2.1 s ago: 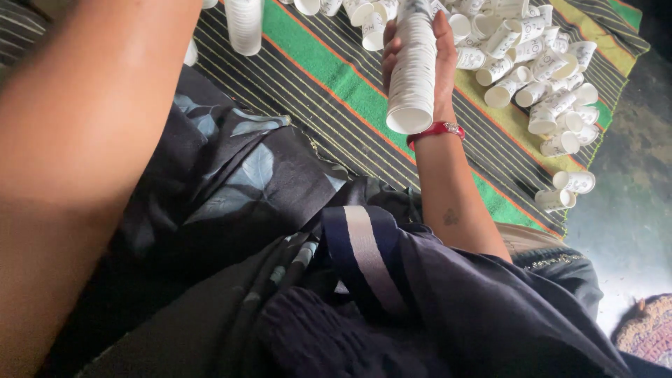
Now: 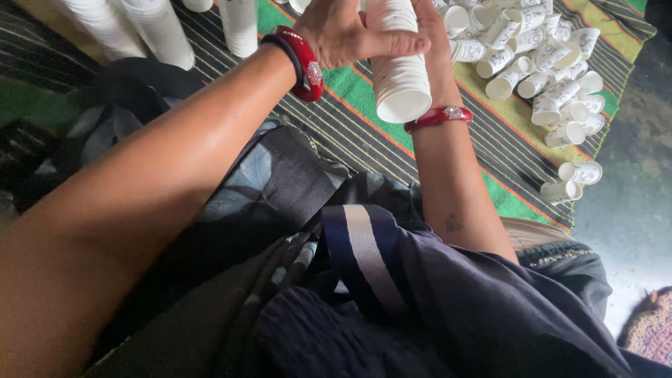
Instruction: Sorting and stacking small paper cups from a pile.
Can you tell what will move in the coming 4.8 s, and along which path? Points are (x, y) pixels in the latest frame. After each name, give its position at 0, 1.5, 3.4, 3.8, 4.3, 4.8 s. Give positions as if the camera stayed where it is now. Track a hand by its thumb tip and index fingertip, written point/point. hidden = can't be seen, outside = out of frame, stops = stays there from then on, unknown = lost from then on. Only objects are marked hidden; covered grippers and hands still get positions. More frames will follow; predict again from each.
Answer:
stack of white paper cups in a clear sleeve: (398, 58) (377, 10) (341, 39) (330, 44) (321, 45) (301, 55)
left hand: (415, 49)/(394, 10) outside outside (330, 10)/(302, 11) (322, 47)/outside (310, 54)/(290, 32)
right hand: outside outside/(421, 27) (354, 48)/(371, 51) (368, 55)/(342, 56) (343, 74)/(326, 69) (323, 86)/(312, 87)

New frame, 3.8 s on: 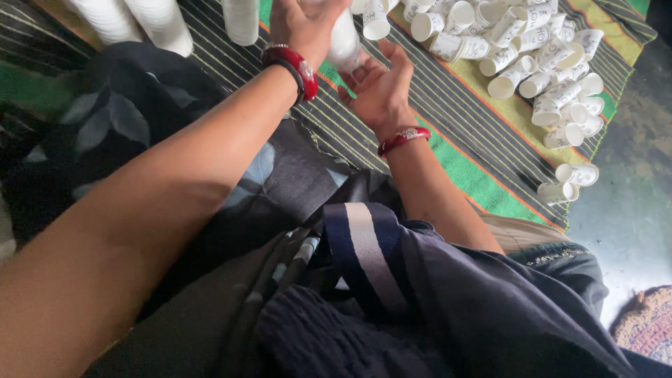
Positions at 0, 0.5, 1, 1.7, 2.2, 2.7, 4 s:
stack of white paper cups in a clear sleeve: (339, 34) (330, 35) (313, 43) outside outside hidden outside
left hand: outside (334, 36)/outside (321, 43)/(302, 19) (277, 7)/outside outside unknown
right hand: (377, 47)/(351, 46) (350, 66)/(333, 60) (329, 77)/(318, 78) (313, 73)/(310, 68) (330, 52)/(321, 57) (256, 68)/(252, 58) (255, 61)/(250, 55)

